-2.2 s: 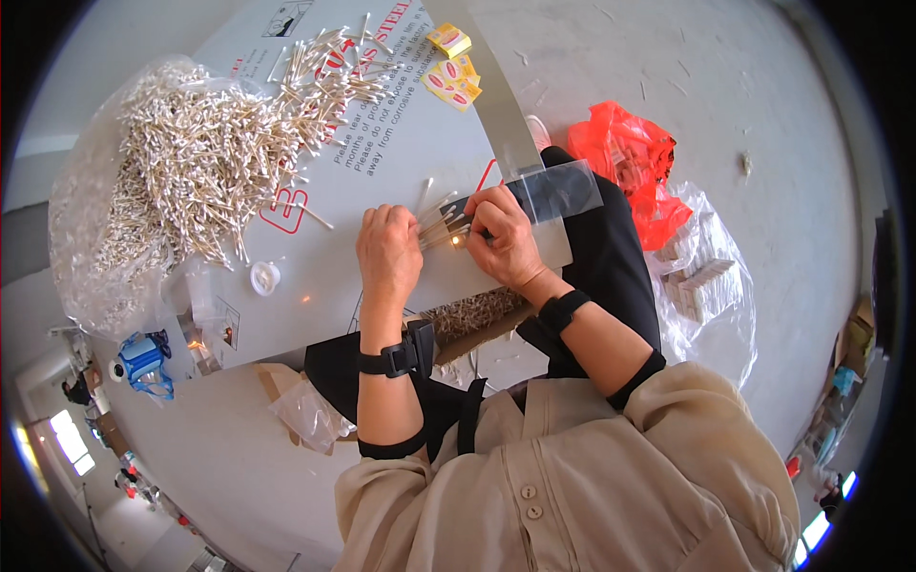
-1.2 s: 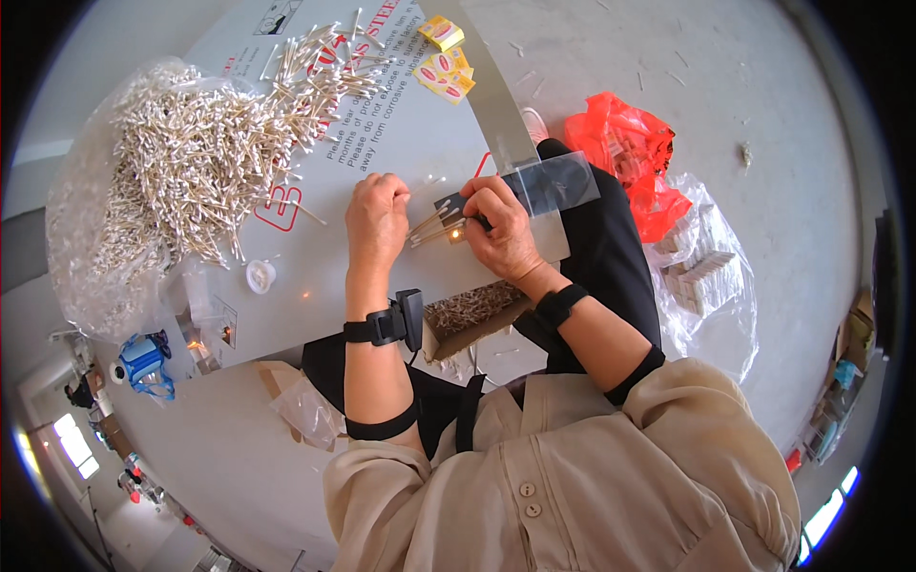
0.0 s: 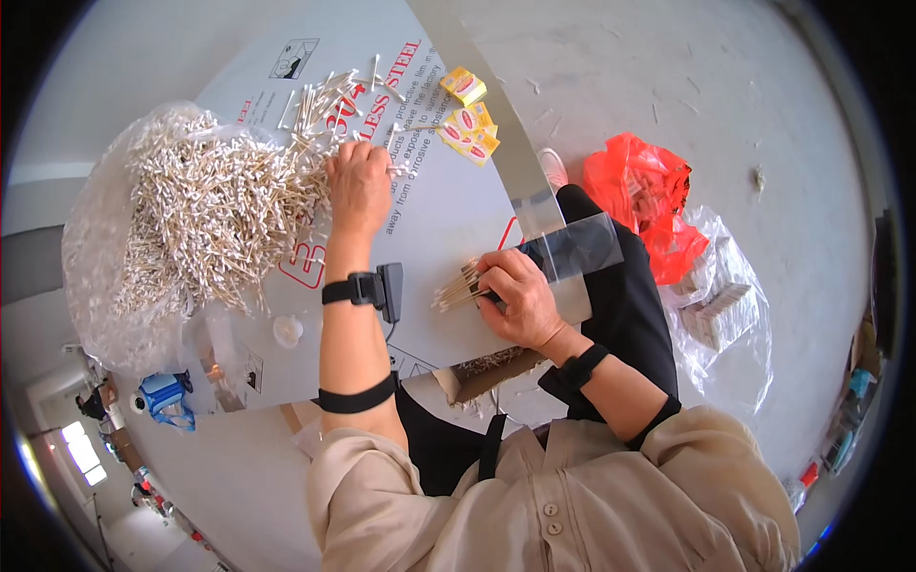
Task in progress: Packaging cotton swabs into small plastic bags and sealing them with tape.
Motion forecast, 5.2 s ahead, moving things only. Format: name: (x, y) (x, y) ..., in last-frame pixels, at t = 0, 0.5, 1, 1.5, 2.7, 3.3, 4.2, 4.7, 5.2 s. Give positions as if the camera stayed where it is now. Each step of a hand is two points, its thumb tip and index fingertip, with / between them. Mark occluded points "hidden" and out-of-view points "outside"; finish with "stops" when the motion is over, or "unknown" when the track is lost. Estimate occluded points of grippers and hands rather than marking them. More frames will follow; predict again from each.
left hand: (383, 169)/(383, 165) (402, 217)/(396, 209) (418, 256)/(411, 251) (415, 251)/(408, 247) (407, 242)/(399, 238) (430, 246)/(420, 248) (404, 243)/(393, 252) (403, 232)/(403, 236) (403, 293)/(396, 283)

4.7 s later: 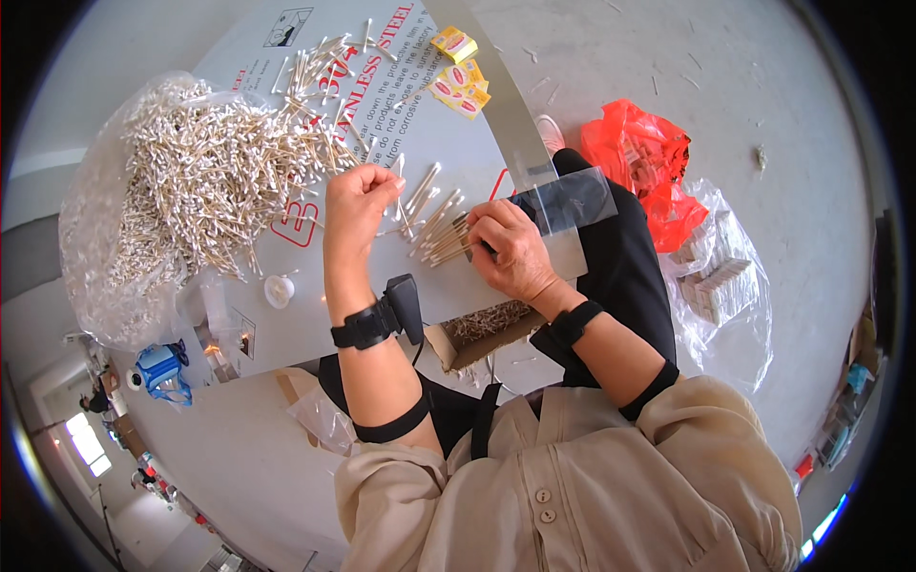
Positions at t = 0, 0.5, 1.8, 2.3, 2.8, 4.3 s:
bunch of cotton swabs: (441, 237) (445, 238) (454, 225) (463, 216) (445, 229) (446, 218)
left hand: (396, 185)/(396, 189) (397, 248)/(389, 238) (444, 218)/(419, 191) (475, 235)/(436, 185) (394, 236)/(372, 208) (415, 272)/(394, 240)
right hand: (484, 244)/(482, 239) (487, 245)/(482, 232) (492, 232)/(487, 224) (498, 225)/(493, 218) (475, 189)/(468, 161) (499, 249)/(505, 246)

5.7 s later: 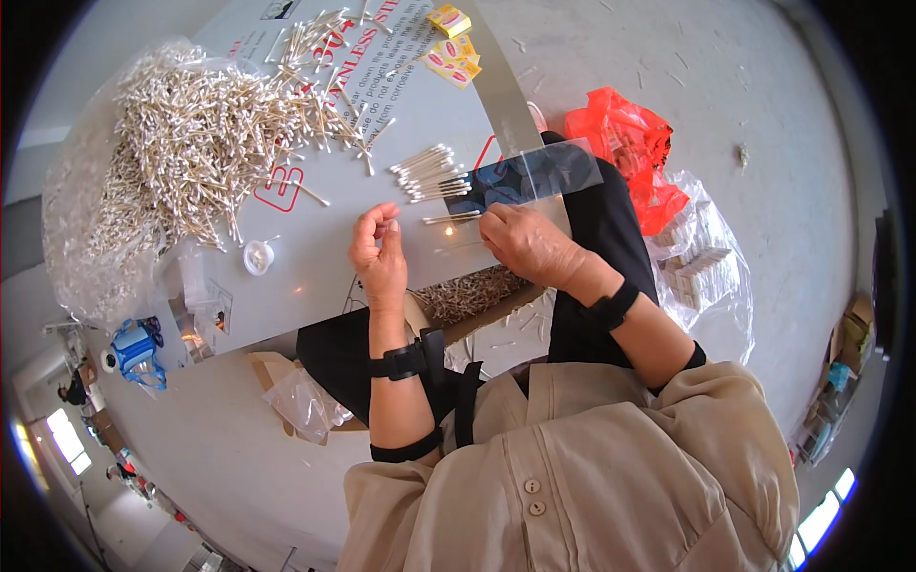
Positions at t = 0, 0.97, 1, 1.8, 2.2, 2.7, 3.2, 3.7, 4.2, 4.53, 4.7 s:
bunch of cotton swabs: (431, 176) (447, 192) (447, 194) (447, 194) (447, 194) (448, 195) (458, 192) stops
single cotton swab: (452, 217) (472, 260) (472, 260) (472, 260) (457, 270) hidden hidden hidden hidden hidden hidden
left hand: (395, 226)/(390, 208) (454, 210)/(427, 164) (454, 215)/(426, 168) (368, 203)/(359, 174) (386, 201)/(377, 172) (391, 183)/(387, 150) (477, 214)/(432, 164) unknown
right hand: (489, 238)/(495, 233) (477, 226)/(475, 222) (479, 220)/(478, 215) (475, 205)/(470, 185) (475, 282)/(473, 275) (472, 160)/(465, 133) (499, 158)/(487, 145) (494, 200)/(499, 199) stops

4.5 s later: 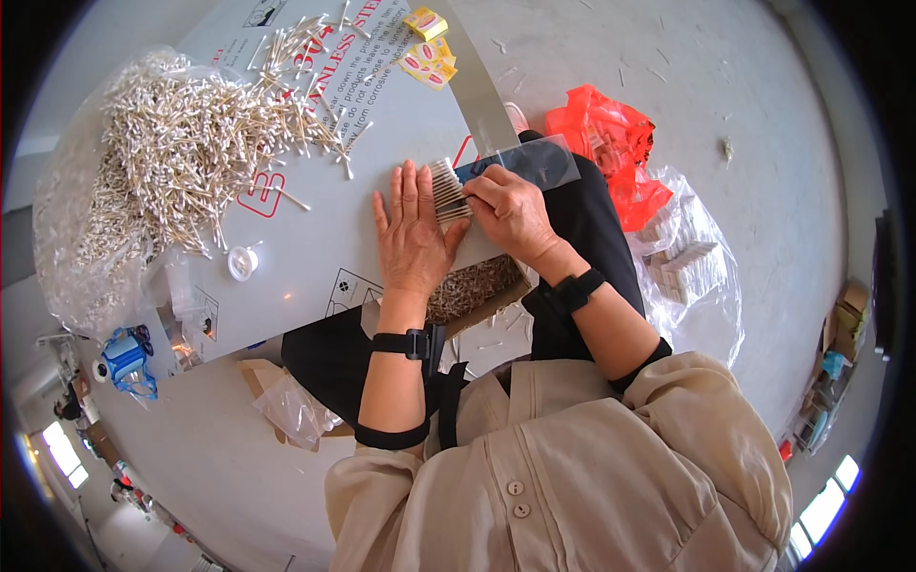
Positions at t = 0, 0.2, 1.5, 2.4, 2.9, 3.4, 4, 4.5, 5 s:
bunch of cotton swabs: (439, 193) (439, 194) (442, 193) (442, 195) (443, 203) (442, 201) (468, 187) stops
pair of cotton swabs: hidden hidden hidden (444, 165) (414, 152) stops
right hand: (471, 200)/(474, 196) (473, 200)/(474, 196) (467, 193)/(461, 178) (455, 174)/(455, 169) (454, 152)/(449, 144) (461, 178)/(455, 153) (488, 179)/(481, 131) (497, 213)/(481, 171) (515, 217)/(501, 194)

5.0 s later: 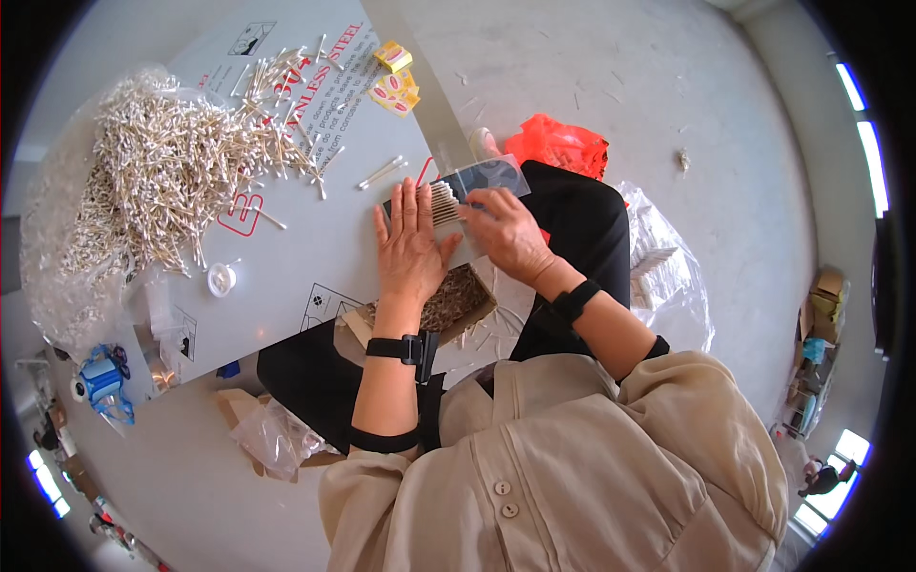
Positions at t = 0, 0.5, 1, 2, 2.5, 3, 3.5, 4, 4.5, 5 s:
bunch of cotton swabs: (435, 206) (436, 210) (439, 206) (439, 196) (443, 195) (450, 197) (454, 200) (457, 195) (445, 200) (452, 197)
small clear plastic bag: (490, 180) (497, 181) (488, 179) (476, 183) (477, 182) (478, 183) (477, 186) (483, 185) (465, 192) (468, 191)
right hand: (476, 232)/(462, 210) (445, 218)/(430, 177) (470, 194)/(472, 178) (463, 187)/(469, 177) (465, 184)/(473, 175) (467, 186)/(474, 180) (461, 184)/(471, 179) (509, 171)/(514, 179) (474, 175)/(477, 175) (472, 179)/(472, 179)

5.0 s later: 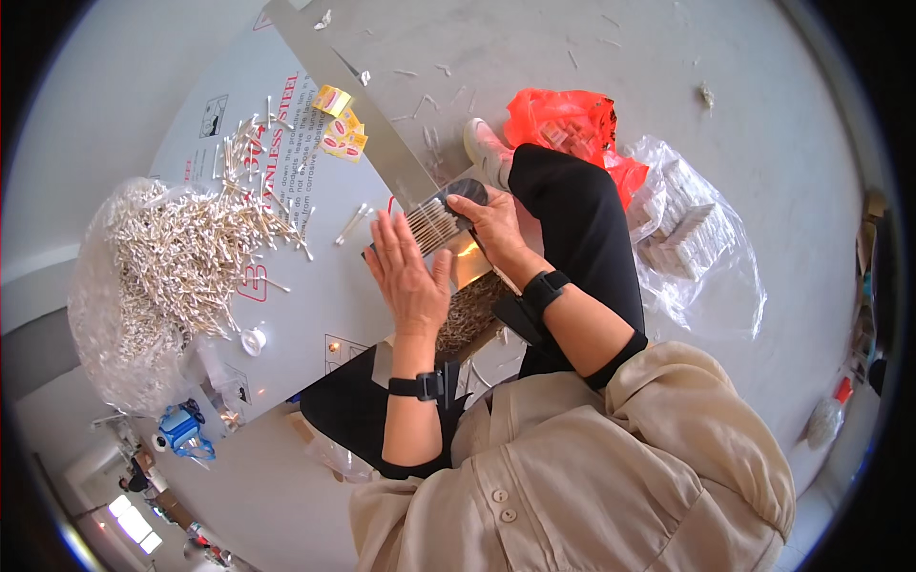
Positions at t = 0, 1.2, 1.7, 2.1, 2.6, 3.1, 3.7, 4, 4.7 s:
yellow paper label: (334, 146) (334, 146) (334, 146) (334, 146) (334, 146) (334, 146) (343, 144) (339, 142) (411, 243)
left hand: (437, 250)/(388, 217) (405, 225)/(376, 202) (404, 228)/(376, 204) (371, 232)/(351, 217) (312, 248)/(307, 242) (324, 162)/(313, 151) (346, 148)/(332, 141) (340, 151)/(332, 149) (403, 242)/(400, 262)
right hand: (447, 199)/(447, 199) (451, 204)/(450, 201) (458, 194)/(454, 204) (462, 191)/(460, 203) (468, 188)/(464, 201) (472, 187)/(468, 200) (470, 188)/(466, 199) (461, 190)/(460, 203) (448, 202)/(447, 203)

